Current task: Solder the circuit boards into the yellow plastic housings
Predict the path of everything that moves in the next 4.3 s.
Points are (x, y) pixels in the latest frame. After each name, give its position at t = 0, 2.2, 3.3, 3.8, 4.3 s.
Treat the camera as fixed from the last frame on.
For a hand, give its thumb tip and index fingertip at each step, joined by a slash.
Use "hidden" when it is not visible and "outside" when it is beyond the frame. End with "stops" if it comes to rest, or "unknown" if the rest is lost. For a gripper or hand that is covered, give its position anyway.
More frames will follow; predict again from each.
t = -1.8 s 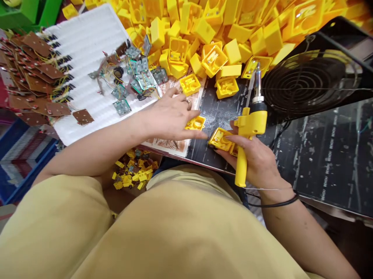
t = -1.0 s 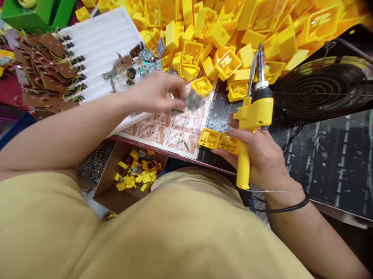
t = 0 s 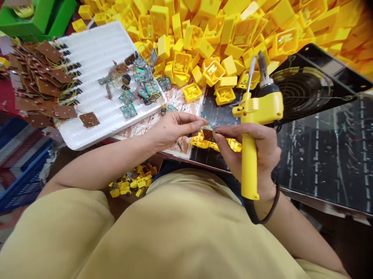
yellow soldering gun: (258, 111) (250, 156) (237, 164) (260, 149) (286, 131)
green circuit board with wired parts: (207, 129) (172, 111) stops
left hand: (212, 125)/(210, 126) (190, 134)/(191, 136) (187, 140)/(188, 143) (188, 141)/(189, 144) (173, 103)/(169, 94)
right hand: (214, 138)/(226, 134) (257, 173)/(251, 171) (241, 179)/(249, 178) unknown

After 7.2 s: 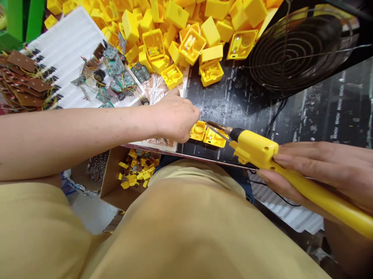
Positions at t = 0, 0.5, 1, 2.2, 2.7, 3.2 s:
yellow soldering gun: hidden hidden hidden hidden (243, 114) (234, 111)
yellow plastic housing: (216, 136) (216, 136) (216, 136) (216, 136) (216, 136) (194, 131)
left hand: (181, 128)/(181, 130) (187, 125)/(182, 129) (182, 120)/(185, 123) (186, 122)/(186, 124) (128, 51)/(125, 58) outside

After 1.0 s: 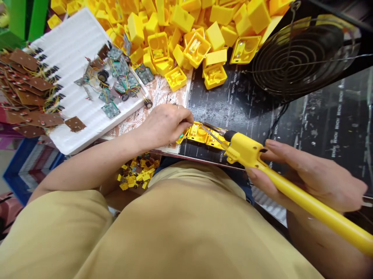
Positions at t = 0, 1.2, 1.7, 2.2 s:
yellow soldering gun: hidden hidden (249, 117) (240, 114)
yellow plastic housing: (216, 140) (216, 140) (216, 140) (205, 133)
left hand: (187, 122)/(188, 124) (190, 123)/(189, 125) (136, 51)/(131, 58) outside

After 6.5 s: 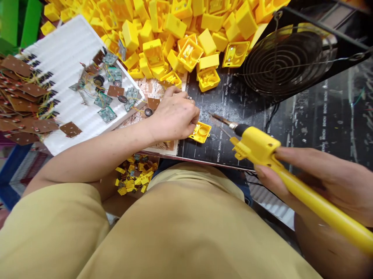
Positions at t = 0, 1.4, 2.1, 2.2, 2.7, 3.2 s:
yellow soldering gun: (256, 147) (230, 116) (173, 56) (170, 49) (153, 66) (216, 77)
yellow plastic housing: (171, 81) (171, 81) (168, 88) (167, 85) (160, 105) (203, 107)
right hand: (254, 170)/(263, 146) (205, 158)/(208, 133) (169, 83)/(167, 80) (167, 84)/(164, 79) (154, 109)/(148, 89) (213, 107)/(200, 103)

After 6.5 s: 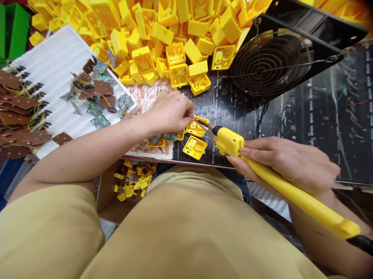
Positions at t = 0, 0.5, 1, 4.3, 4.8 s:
yellow soldering gun: (229, 143) hidden hidden hidden (114, 92)
yellow plastic housing: (195, 147) (195, 147) (195, 147) (166, 168) (156, 184)
yellow plastic housing: (198, 126) (198, 126) (198, 126) (161, 144) (157, 161)
left hand: (186, 119)/(186, 122) (189, 120)/(187, 123) (184, 127)/(183, 128) (162, 173)/(166, 161) (151, 189)/(155, 177)

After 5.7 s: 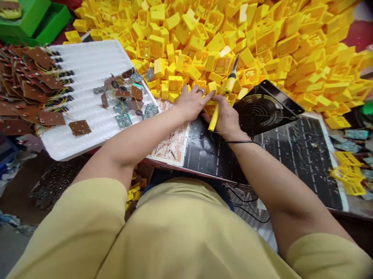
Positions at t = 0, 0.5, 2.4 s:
yellow soldering gun: (227, 87) (243, 133) (245, 132)
yellow plastic housing: hidden (223, 149) (208, 152)
left hand: (199, 106)/(210, 95) (194, 139)/(191, 128) (162, 127)/(166, 110)
right hand: (204, 114)/(211, 100) (219, 158)/(224, 140) (213, 161)/(224, 140)

